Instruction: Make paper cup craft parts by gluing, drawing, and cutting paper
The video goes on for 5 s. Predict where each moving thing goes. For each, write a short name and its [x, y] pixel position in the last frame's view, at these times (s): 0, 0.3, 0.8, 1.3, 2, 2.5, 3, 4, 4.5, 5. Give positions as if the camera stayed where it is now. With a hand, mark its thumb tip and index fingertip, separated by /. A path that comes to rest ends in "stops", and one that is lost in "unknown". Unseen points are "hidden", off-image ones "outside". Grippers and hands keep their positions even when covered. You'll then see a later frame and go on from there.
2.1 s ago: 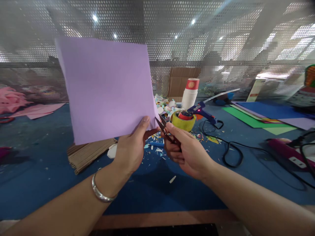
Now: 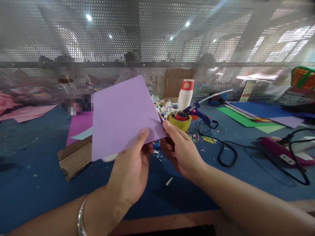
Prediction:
lavender paper sheet: [125, 118] [129, 124] [126, 124] [128, 127] [130, 130] [130, 131] [128, 130] [124, 151] [126, 169] [124, 175]
small dark thread snips: [164, 126] [165, 124] [166, 123] [166, 124] [167, 121] [167, 120] [167, 119] [157, 128] [155, 135] [150, 143]
left hand: [148, 127]/[142, 124] [152, 132]/[148, 128] [153, 134]/[155, 135] [154, 136]/[157, 138] [158, 142]/[160, 143] [157, 145]/[163, 150] [166, 149]/[172, 165] [120, 78]/[107, 103] [125, 116]/[118, 120] [127, 126]/[121, 123]
right hand: [162, 120]/[165, 136] [164, 119]/[167, 135] [164, 122]/[168, 135] [164, 123]/[164, 133] [166, 120]/[160, 128] [166, 121]/[161, 129] [167, 119]/[160, 125] [156, 130]/[152, 139] [154, 136]/[152, 147] [149, 144]/[147, 150]

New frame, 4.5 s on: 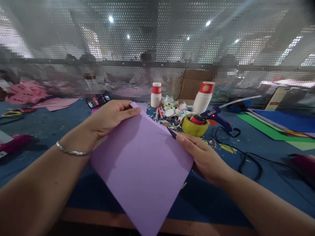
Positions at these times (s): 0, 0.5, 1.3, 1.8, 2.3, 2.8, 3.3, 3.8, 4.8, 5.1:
lavender paper sheet: [143, 164] [141, 170] [146, 169] [146, 175] [145, 171] [147, 175] [147, 176] [148, 176] [153, 179] [157, 187]
small dark thread snips: [174, 134] [169, 142] [170, 140] [169, 141] [168, 143] stops
left hand: [146, 112]/[138, 116] [147, 123]/[140, 119] [150, 125]/[140, 120] [150, 127]/[145, 123] [150, 126]/[141, 120] [153, 132]/[147, 125] [154, 133]/[148, 125] [155, 133]/[146, 125] [159, 136]/[150, 126] [162, 141]/[156, 126]
right hand: [174, 135]/[169, 146] [168, 143]/[164, 149] [168, 142]/[162, 144] unknown

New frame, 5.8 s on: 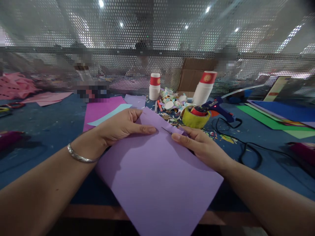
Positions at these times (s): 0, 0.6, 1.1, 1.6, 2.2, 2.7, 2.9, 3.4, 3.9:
lavender paper sheet: [158, 177] [162, 175] [167, 183] [167, 187] [168, 191] [164, 185] [159, 183] [159, 188] [160, 191]
small dark thread snips: [169, 132] [170, 132] [168, 134] [169, 135] [170, 133] [171, 131] [184, 127] [199, 120] [184, 135]
narrow lavender paper strip: [171, 128] [172, 129] [173, 130] [173, 131] [174, 130] [177, 125] [183, 123] [175, 137] [183, 146]
left hand: [159, 131]/[159, 127] [167, 136]/[167, 129] [172, 141]/[173, 134] [174, 143]/[175, 136] [176, 144]/[178, 137] [173, 135]/[174, 134] [166, 133]/[167, 128] [159, 127]/[157, 134] [170, 135]/[172, 142]
right hand: [169, 135]/[171, 141] [168, 137]/[173, 141] [167, 137]/[173, 143] [167, 139]/[178, 145] [168, 135]/[176, 143] [169, 134]/[176, 139] [175, 124]/[184, 134] [182, 120]/[187, 117] [169, 135]/[179, 141]

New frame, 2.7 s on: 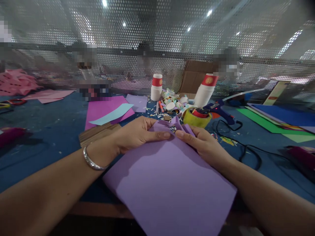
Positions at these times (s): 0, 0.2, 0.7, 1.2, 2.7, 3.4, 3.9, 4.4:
lavender paper sheet: [170, 182] [164, 180] [164, 186] [165, 188] hidden [116, 107] stops
small dark thread snips: [174, 132] [187, 127] [201, 121] [187, 136] [211, 110] [229, 113] [207, 125] [188, 133]
narrow lavender paper strip: [180, 126] [186, 124] [178, 137] [186, 146] [198, 134] [196, 127] [176, 136] [170, 138]
left hand: [176, 135]/[177, 134] [169, 133]/[170, 128] [162, 127]/[160, 134] [173, 135]/[175, 142] unknown
right hand: [172, 134]/[178, 139] [178, 125]/[186, 135] [185, 121]/[189, 118] [172, 135]/[181, 142] [195, 113]/[202, 122] [205, 113]/[206, 119] [187, 130]/[187, 134] [173, 137]/[179, 144]

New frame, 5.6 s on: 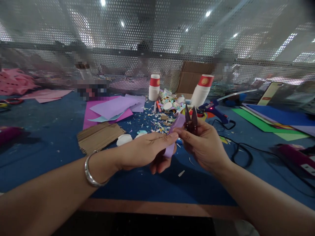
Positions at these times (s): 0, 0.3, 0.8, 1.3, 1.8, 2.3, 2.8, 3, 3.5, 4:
small dark thread snips: [191, 122] [195, 118] [196, 117] [198, 118] [198, 117] [194, 119] [191, 121] [190, 121] [192, 119] [187, 122]
narrow lavender paper strip: [174, 134] [176, 136] [175, 132] [175, 133] [171, 127] [166, 123] [164, 122] [163, 120] [164, 116] [160, 118]
left hand: [179, 133]/[170, 159] [186, 144]/[176, 155] [182, 145]/[174, 149] [180, 146]/[169, 151] [168, 136]/[158, 140] [159, 125]/[148, 125] [152, 118]/[146, 119] [150, 112]/[146, 115] [155, 111]/[150, 112] [170, 121]/[166, 121]
right hand: [172, 131]/[181, 129] [175, 126]/[184, 124] [175, 126]/[184, 124] [178, 123]/[185, 126] [181, 119]/[183, 126] [179, 122]/[181, 131] [177, 124]/[178, 134] [176, 124]/[177, 134] [178, 122]/[177, 130] [175, 123]/[177, 136]

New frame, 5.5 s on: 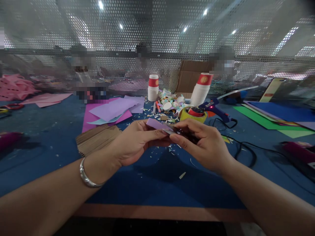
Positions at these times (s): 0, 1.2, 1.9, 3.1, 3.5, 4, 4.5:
small dark thread snips: [184, 134] [186, 134] [184, 128] [176, 126] [179, 131] stops
left hand: [174, 133]/[171, 132] [176, 134]/[171, 136] [168, 125]/[166, 127] [168, 124]/[165, 126] [172, 128]/[170, 130] stops
right hand: [171, 135]/[173, 136] [173, 134]/[178, 138] [171, 130]/[175, 132] [177, 124]/[176, 136] [169, 133]/[173, 139] [170, 133]/[176, 141] [171, 130]/[176, 141]

